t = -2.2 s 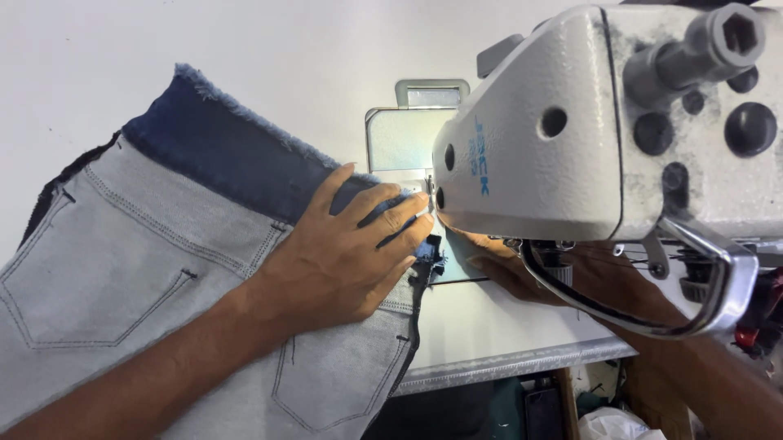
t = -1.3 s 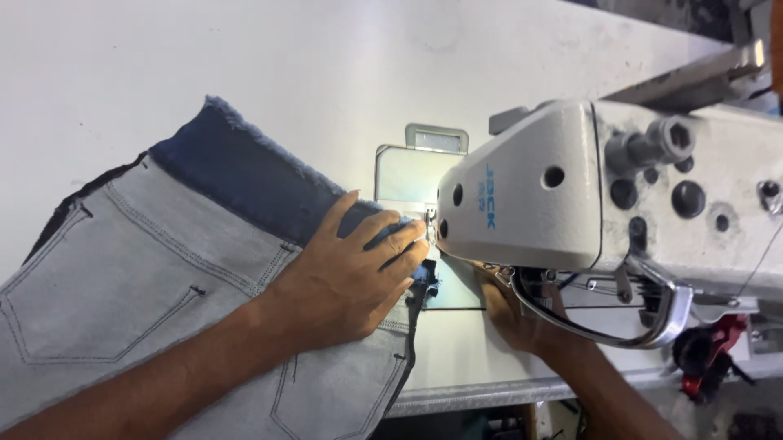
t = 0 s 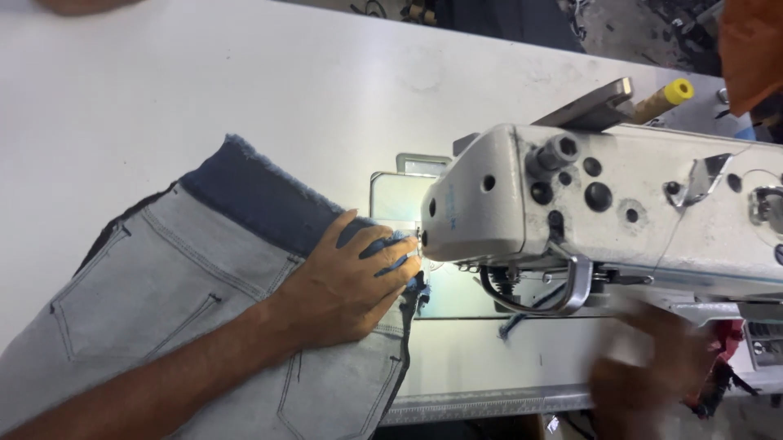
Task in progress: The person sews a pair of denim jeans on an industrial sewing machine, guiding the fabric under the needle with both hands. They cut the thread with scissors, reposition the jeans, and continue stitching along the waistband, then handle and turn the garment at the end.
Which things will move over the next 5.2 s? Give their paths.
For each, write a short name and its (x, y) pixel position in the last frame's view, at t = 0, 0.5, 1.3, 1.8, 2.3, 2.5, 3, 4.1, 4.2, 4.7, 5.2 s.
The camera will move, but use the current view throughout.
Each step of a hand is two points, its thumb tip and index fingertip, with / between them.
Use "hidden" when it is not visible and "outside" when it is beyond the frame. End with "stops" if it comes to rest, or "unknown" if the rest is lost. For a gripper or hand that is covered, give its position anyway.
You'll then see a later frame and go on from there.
inside-out denim shorts with frayed blue waistband: (239, 293) (244, 290) (265, 288) (267, 295) (270, 295) (270, 297) (279, 303) (285, 285) (286, 291) (290, 293) (293, 290)
left hand: (398, 292)/(417, 261) (405, 296)/(421, 262) (412, 279)/(414, 272) (404, 300)/(423, 277) (415, 310)/(419, 287) (421, 308)/(415, 288) (414, 281)/(417, 266) (421, 286)/(436, 260) (420, 285)/(437, 264) (420, 287)/(417, 269) (424, 265)/(417, 256)
right hand: (576, 335)/(594, 295) (606, 341)/(614, 322) (449, 297)/(438, 283) (442, 293)/(435, 280) (451, 296)/(437, 278) (446, 295)/(437, 285) (425, 310)/(428, 282) (435, 299)/(431, 311) (437, 298)/(433, 305) (433, 295)/(432, 282) (435, 298)/(436, 289)

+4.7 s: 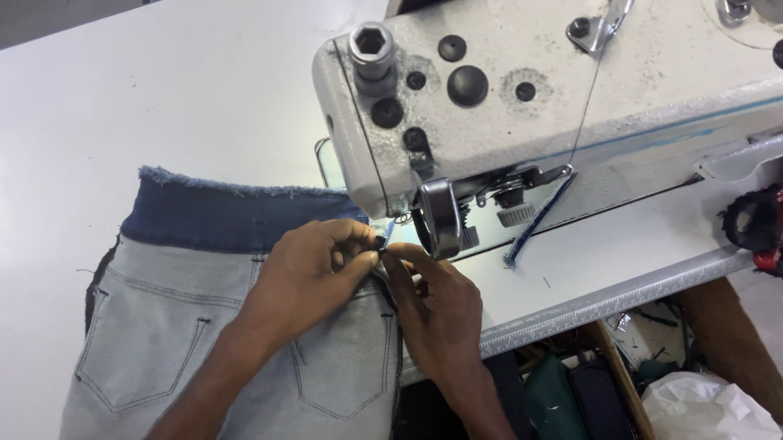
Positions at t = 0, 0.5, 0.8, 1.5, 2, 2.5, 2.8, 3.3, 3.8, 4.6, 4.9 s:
left hand: (372, 260)/(369, 241) (367, 238)/(363, 230) (372, 249)/(370, 233) (373, 247)/(370, 229) (366, 229)/(360, 234) (380, 246)/(380, 226) (371, 238)/(363, 235) (380, 253)/(378, 237) (385, 259)/(385, 245) (365, 271)/(366, 238) (367, 272)/(375, 246)
right hand: (389, 263)/(390, 248) (395, 264)/(397, 254) (398, 266)/(395, 244) (401, 272)/(405, 245) (393, 275)/(358, 264) (387, 285)/(373, 245) (375, 288)/(384, 248) (404, 277)/(359, 265) (420, 326)/(378, 314) (427, 296)/(397, 255) (424, 295)/(402, 258)

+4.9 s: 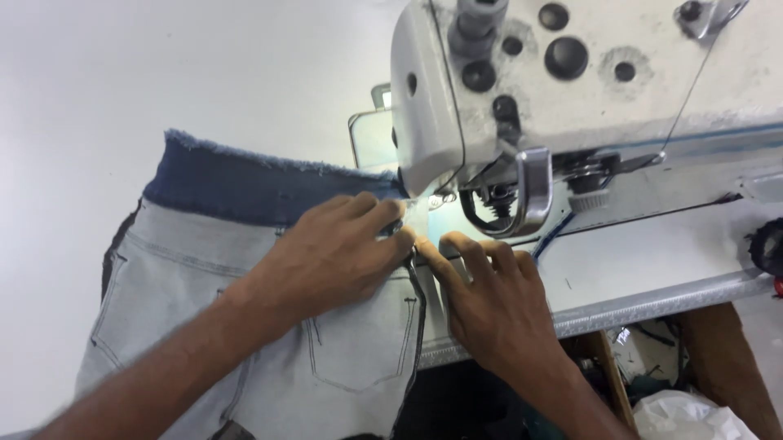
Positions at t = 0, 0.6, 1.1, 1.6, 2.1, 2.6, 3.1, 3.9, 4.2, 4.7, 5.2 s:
left hand: (394, 257)/(405, 231) (406, 246)/(400, 231) (414, 236)/(410, 228) (409, 248)/(411, 232) (409, 253)/(414, 236) (396, 268)/(399, 246) (395, 265)/(407, 238) (388, 253)/(400, 221) (387, 252)/(400, 217) (410, 253)/(404, 218) (395, 295)/(387, 259)
right hand: (448, 287)/(431, 247) (458, 276)/(442, 241) (424, 248)/(432, 243) (424, 247)/(428, 259) (421, 250)/(427, 259) (440, 256)/(431, 228) (465, 290)/(429, 250) (486, 259)/(426, 215) (487, 250)/(426, 211) (473, 247)/(425, 212) (478, 248)/(443, 228)

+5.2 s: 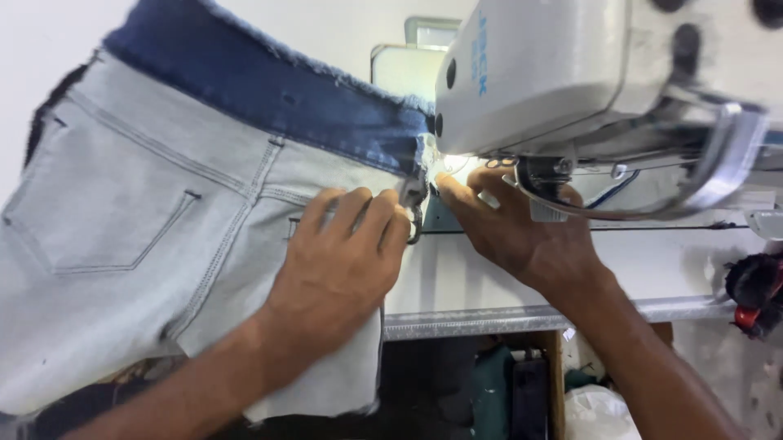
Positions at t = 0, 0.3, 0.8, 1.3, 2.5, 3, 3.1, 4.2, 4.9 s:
left hand: (391, 254)/(393, 212) (362, 180)/(392, 151) (392, 190)/(401, 155) (389, 187)/(420, 166) (421, 190)/(418, 177) (416, 197)/(432, 168) (414, 195)/(439, 162) (410, 198)/(422, 176) (417, 180)/(412, 175)
right hand: (480, 224)/(451, 194) (464, 214)/(443, 182) (439, 205)/(441, 174) (451, 193)/(458, 168) (451, 196)/(451, 179) (452, 197)/(443, 185) (452, 199)/(444, 185) (450, 204)/(446, 188) (444, 195)/(455, 187)

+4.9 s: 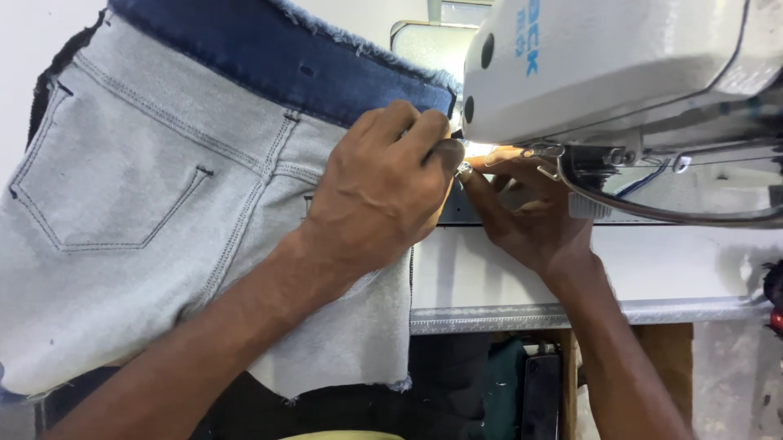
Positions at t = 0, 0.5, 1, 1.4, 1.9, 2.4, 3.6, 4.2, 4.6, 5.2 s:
inside-out denim shorts with frayed blue waistband: (239, 183) (236, 180) (243, 173) (240, 173) (242, 177) (235, 180) (239, 162) (244, 164) (241, 165) (174, 203)
left hand: (442, 159)/(437, 154) (448, 181)/(439, 168) (421, 206)/(423, 181) (410, 214)/(419, 181) (418, 231)/(432, 190) (416, 214)/(433, 174) (417, 193)/(448, 155) (414, 186)/(436, 155) (412, 187)/(438, 156) (381, 205)/(407, 139)
right hand: (467, 178)/(480, 170) (483, 189)/(479, 170) (493, 233)/(482, 203) (497, 236)/(473, 203) (520, 229)/(473, 188) (532, 214)/(473, 182) (525, 218)/(518, 180) (741, 264)/(751, 234) (769, 291)/(771, 279) (721, 356)/(742, 345)

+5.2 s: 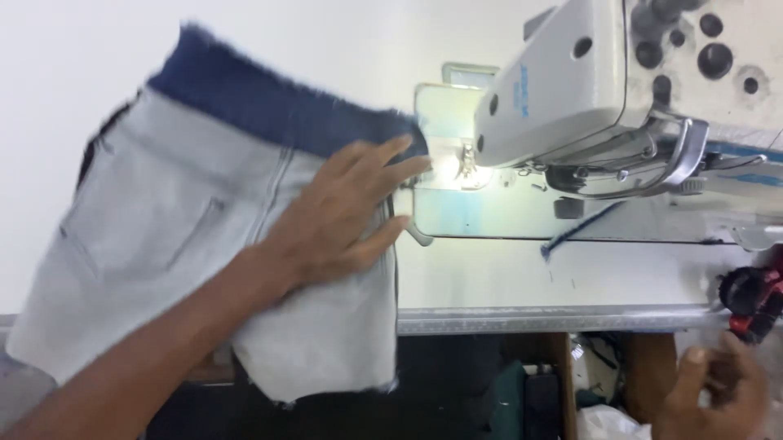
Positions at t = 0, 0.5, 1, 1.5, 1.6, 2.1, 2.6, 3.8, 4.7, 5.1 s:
inside-out denim shorts with frayed blue waistband: (239, 214) (155, 274) outside outside outside outside outside outside stops
left hand: (399, 220)/(422, 169) (312, 238)/(291, 168) outside outside outside outside outside outside outside outside
right hand: (690, 363)/(706, 352) (438, 332)/(435, 301) outside outside/(367, 391) outside/(374, 434) outside outside outside outside outside

